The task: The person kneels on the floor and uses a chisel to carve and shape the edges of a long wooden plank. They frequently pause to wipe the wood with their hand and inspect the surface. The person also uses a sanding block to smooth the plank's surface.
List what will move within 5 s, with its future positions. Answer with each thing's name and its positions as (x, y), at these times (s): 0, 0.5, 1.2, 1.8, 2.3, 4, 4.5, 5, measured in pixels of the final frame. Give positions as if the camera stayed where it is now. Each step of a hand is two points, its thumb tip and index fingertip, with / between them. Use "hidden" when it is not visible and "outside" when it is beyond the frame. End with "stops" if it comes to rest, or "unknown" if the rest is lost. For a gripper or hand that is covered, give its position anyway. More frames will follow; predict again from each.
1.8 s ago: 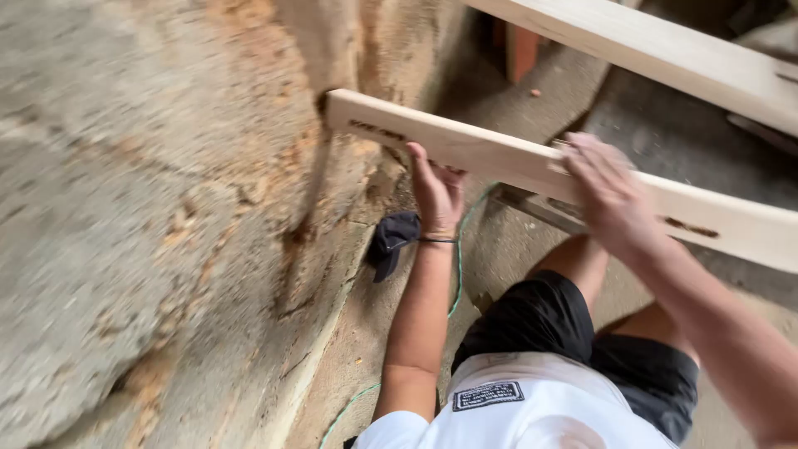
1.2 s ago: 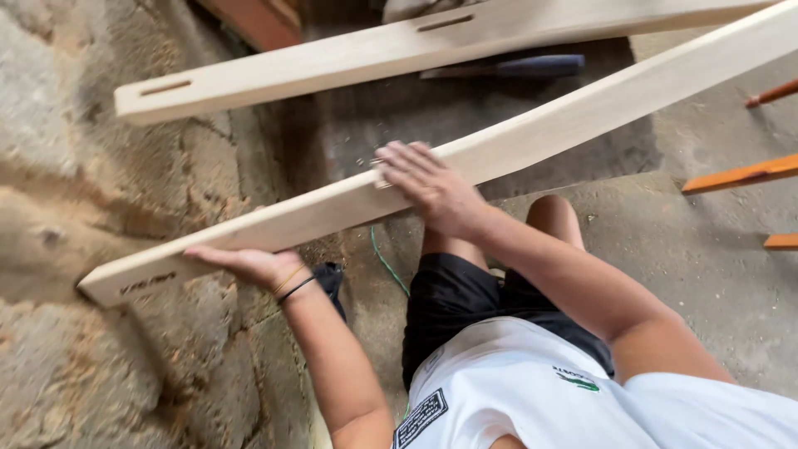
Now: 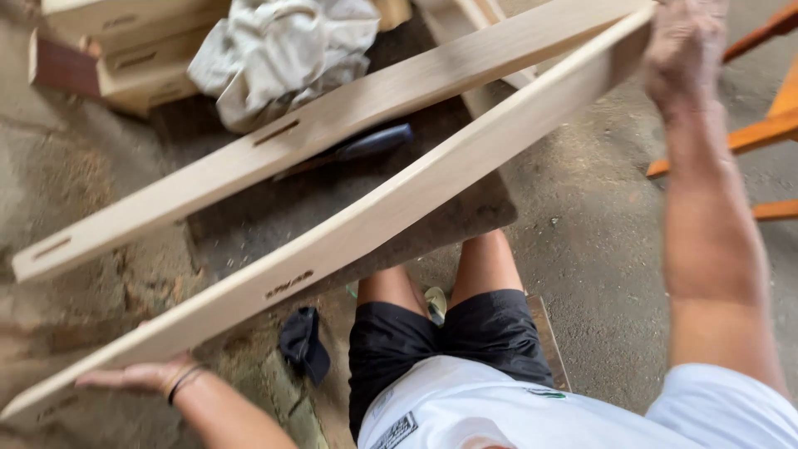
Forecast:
long curved wooden plank with rough mortises: (349, 234) (327, 247) (322, 240) (324, 245) (257, 287) (230, 379) (217, 411) (267, 334)
small reddish sanding block: hidden hidden (348, 176) (218, 299) (237, 292) hidden hidden hidden
left hand: (83, 377)/(92, 358) (59, 391)/(87, 371) (54, 394)/(88, 359) (65, 388)/(102, 364) (110, 373)/(137, 339) outside outside outside
right hand: (658, 10)/(652, 19) (506, 125)/(490, 116) (360, 186)/(349, 179) (253, 291)/(212, 295) (258, 287)/(226, 290) unknown

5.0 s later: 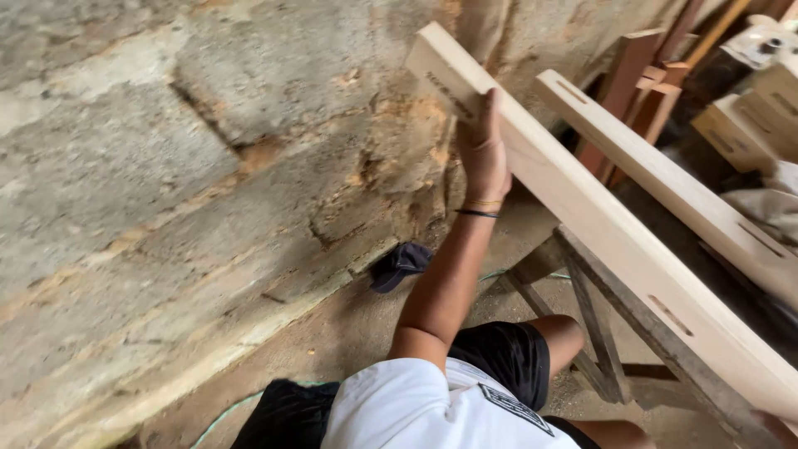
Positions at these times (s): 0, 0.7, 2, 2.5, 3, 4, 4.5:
long curved wooden plank with rough mortises: (673, 289) (643, 245) outside outside (693, 437) (669, 376) (645, 314)
blue-handled chisel: (766, 297) (766, 297) (766, 297) (766, 297) (766, 297) (766, 297) (750, 321)
left hand: (491, 92)/(493, 93) outside/(788, 34) outside outside outside (785, 414)/(790, 405) (731, 317)/(759, 318)
right hand: (736, 381)/(770, 350) outside outside outside outside outside outside

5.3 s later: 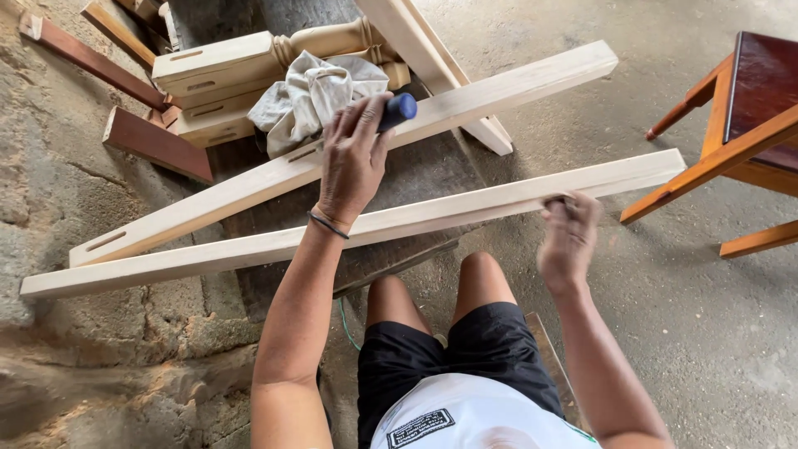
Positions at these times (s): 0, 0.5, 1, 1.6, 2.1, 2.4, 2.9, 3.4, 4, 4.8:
long curved wooden plank with rough mortises: (372, 228) (372, 228) (372, 228) (372, 228) (398, 218) (397, 216) (375, 203) (372, 209) (387, 209) (324, 218)
small reddish sanding block: (560, 203) (390, 168) stops
blue-handled chisel: (389, 115) (287, 152) (509, 177) (723, 201) (671, 216) (677, 228) (638, 238) (614, 251) (605, 236) (692, 229)
left hand: (392, 132)/(389, 93) (310, 154)/(276, 136) (454, 245)/(462, 232) (579, 240)/(580, 224) (320, 222)/(273, 262) (342, 211)/(282, 233) (307, 191)/(251, 211) (304, 193)/(249, 204) (295, 196)/(254, 189) (608, 188)/(614, 183)
right hand: (554, 197)/(561, 194) (378, 176)/(376, 162) (514, 169)/(505, 161) (721, 177)/(712, 171) (686, 168)/(671, 170) (683, 208)/(673, 201) (646, 185)/(632, 194) (623, 203)/(608, 206) (611, 182)/(610, 186) (683, 232)/(675, 229)

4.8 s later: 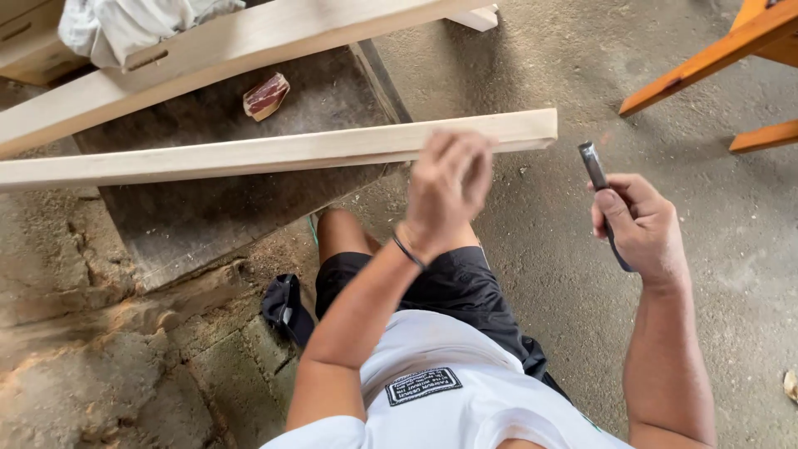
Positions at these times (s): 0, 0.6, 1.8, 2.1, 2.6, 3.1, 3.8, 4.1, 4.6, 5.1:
blue-handled chisel: (603, 197) (522, 178) (476, 174) (477, 170) (446, 170) (433, 172) (406, 174) (430, 173) (402, 174) (453, 174)
left hand: (487, 151)/(495, 144) (494, 160)/(496, 160) (440, 158)/(449, 163) (443, 157)/(453, 158) (411, 158)/(419, 163) (399, 160)/(407, 163) (376, 160)/(383, 166) (398, 158)/(404, 162) (373, 161)/(380, 165) (423, 160)/(429, 161)
right hand: (601, 194)/(594, 188) (526, 187)/(524, 195) (481, 183)/(485, 189) (486, 181)/(490, 188) (453, 182)/(458, 185) (440, 181)/(446, 189) (415, 180)/(415, 184) (439, 178)/(438, 187) (407, 176)/(409, 184) (459, 184)/(460, 186)

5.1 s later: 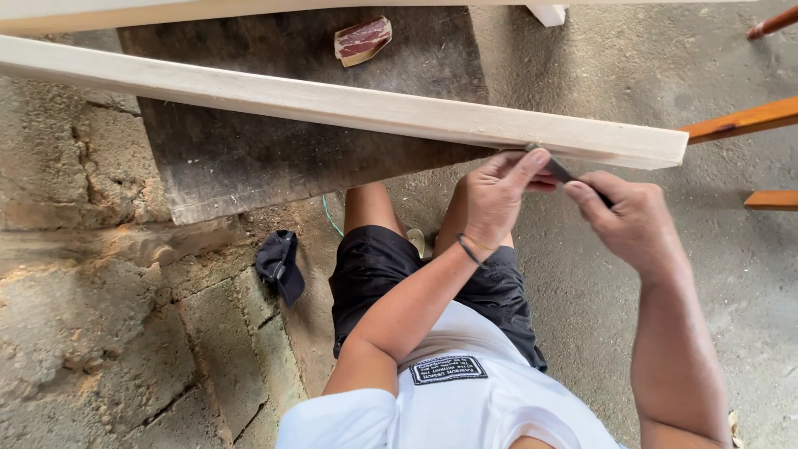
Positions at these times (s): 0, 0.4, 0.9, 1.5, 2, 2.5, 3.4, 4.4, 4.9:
blue-handled chisel: (566, 178) (575, 178) (567, 174) (566, 174) (549, 169) (530, 167) (583, 178) (528, 167) (513, 162)
left hand: (540, 156)/(544, 159) (550, 155)/(552, 162) (541, 152)/(545, 159) (538, 152)/(544, 159) (519, 149)/(524, 157) (502, 146)/(507, 154) (548, 202)/(548, 177) (496, 149)/(500, 150) (480, 147)/(485, 148)
right hand: (573, 190)/(569, 193) (584, 190)/(581, 201) (574, 186)/(583, 208) (573, 186)/(579, 205) (557, 180)/(563, 196) (537, 177)/(545, 193) (587, 191)/(583, 202) (535, 176)/(536, 179) (520, 172)/(524, 184)

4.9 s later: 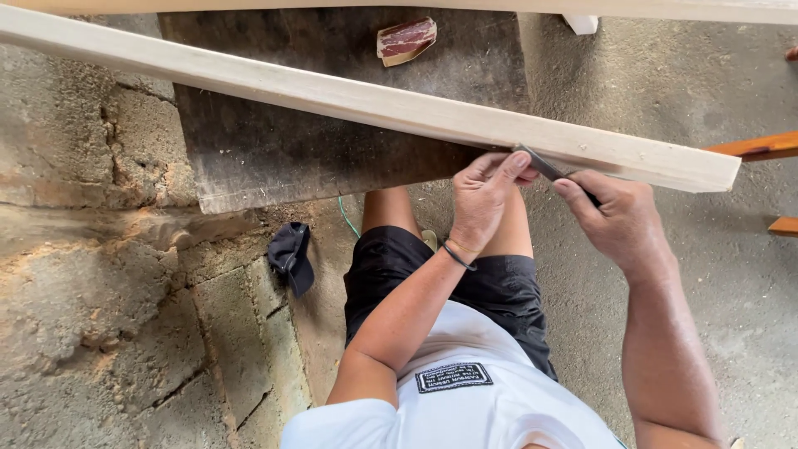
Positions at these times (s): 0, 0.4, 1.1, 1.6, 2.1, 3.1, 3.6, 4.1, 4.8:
long curved wooden plank with rough mortises: (318, 95) (318, 95) (317, 92) (300, 84) stops
blue-handled chisel: (555, 176) (594, 202) (670, 228) (656, 212) (652, 201) (615, 194) (611, 191) (583, 183) (613, 225)
left hand: (522, 158)/(526, 159) (466, 149)/(442, 117) (598, 164)/(577, 121) (619, 211)/(616, 196) (626, 180)/(628, 185) (585, 174)/(591, 176) (586, 170)/(587, 176) (557, 163)/(560, 169) (490, 164)/(479, 132)
right hand: (561, 186)/(564, 199) (598, 216)/(593, 221) (669, 227)/(655, 232) (658, 220)/(650, 227) (656, 212)/(652, 227) (619, 202)/(620, 222) (620, 196)/(616, 211) (591, 188)/(590, 202) (603, 263)/(607, 234)

